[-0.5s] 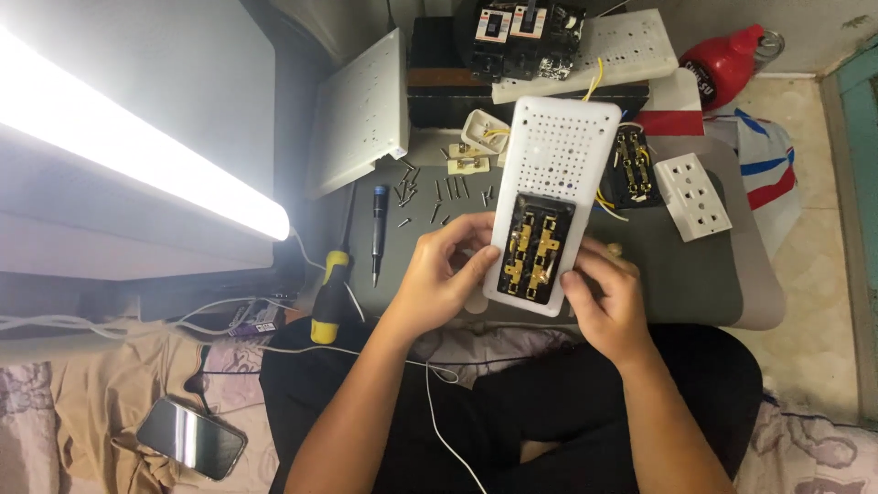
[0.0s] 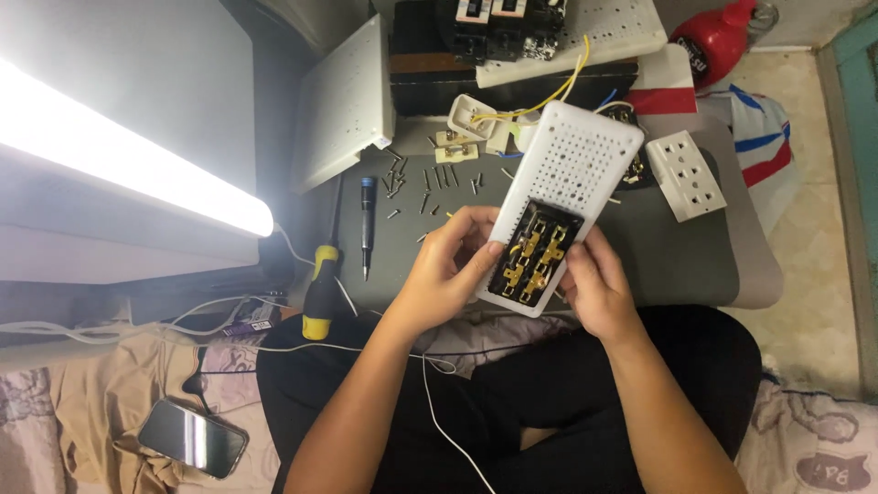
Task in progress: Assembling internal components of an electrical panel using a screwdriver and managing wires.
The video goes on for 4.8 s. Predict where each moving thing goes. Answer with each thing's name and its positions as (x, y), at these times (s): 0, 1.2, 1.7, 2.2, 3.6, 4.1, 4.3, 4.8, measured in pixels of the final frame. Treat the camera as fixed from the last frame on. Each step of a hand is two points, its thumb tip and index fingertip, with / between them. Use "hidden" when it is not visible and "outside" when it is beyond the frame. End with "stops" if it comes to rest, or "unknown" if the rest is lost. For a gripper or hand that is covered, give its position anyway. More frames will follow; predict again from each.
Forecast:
white perforated panel with black socket block: (560, 209) (569, 204) (574, 208) (630, 197) (596, 228) (577, 253) (572, 253) (568, 250)
small white switch with yellow and white wires: (524, 136) (524, 136) (524, 136) (524, 136) (519, 111) (516, 105) (481, 151) (448, 216)
left hand: (499, 245)/(506, 222) (510, 275)/(517, 200) (519, 286)/(522, 202) (533, 309)/(562, 253) (529, 129)/(518, 69) (545, 126)/(528, 58) (499, 163)/(494, 108) (473, 228)/(447, 158)
right hand: (562, 238)/(548, 219) (581, 242)/(572, 200) (583, 248)/(589, 189) (663, 207)/(620, 211) (622, 225)/(607, 177) (588, 247)/(573, 207) (567, 250)/(572, 192) (562, 256)/(570, 202)

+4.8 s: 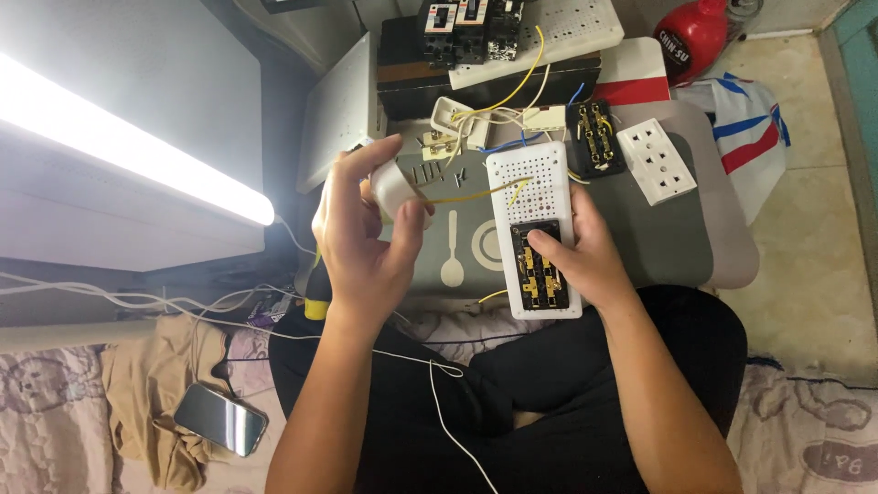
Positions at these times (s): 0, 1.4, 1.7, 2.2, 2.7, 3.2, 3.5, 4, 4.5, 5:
white perforated panel with black socket block: (535, 231) (542, 235) (543, 236) (539, 236) (526, 249) (532, 249) stops
small white switch with yellow and white wires: (394, 189) (373, 211) (390, 226) (401, 245) (383, 258) (377, 272) (370, 279) (366, 278) (375, 279) (376, 283)
left hand: (410, 197)/(390, 142) (394, 227)/(362, 181) (406, 240)/(385, 190) (417, 259)/(401, 213) (399, 246)/(406, 243) (400, 250)/(391, 259) (396, 251)/(380, 262) (394, 256)/(377, 265) (399, 263)/(385, 271) (400, 268)/(385, 274)
right hand: (527, 235)/(538, 187) (540, 226)/(536, 191) (543, 222)/(540, 181) (529, 237)/(536, 212) (513, 244)/(515, 235) (522, 246)/(525, 213) (523, 246)/(524, 211) (524, 244)/(526, 206) (528, 242)/(533, 217) (529, 242)/(536, 225)

